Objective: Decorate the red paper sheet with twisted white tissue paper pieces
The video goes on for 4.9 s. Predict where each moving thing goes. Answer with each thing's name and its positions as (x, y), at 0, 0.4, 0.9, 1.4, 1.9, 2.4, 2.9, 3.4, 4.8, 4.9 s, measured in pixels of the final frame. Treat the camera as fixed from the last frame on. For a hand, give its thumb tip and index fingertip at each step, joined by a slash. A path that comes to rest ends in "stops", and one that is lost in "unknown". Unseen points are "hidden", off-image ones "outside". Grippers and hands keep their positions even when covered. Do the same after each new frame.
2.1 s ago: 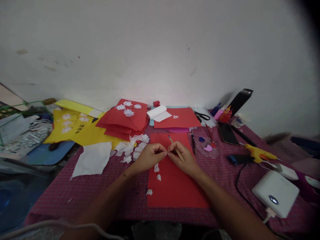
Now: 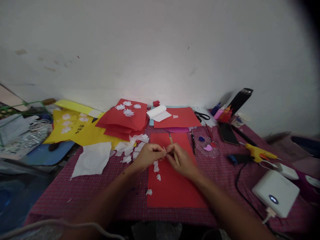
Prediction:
right hand: (169, 156)/(169, 154) (169, 154)/(169, 153) (169, 153)/(172, 151) (169, 152)/(173, 150) stops

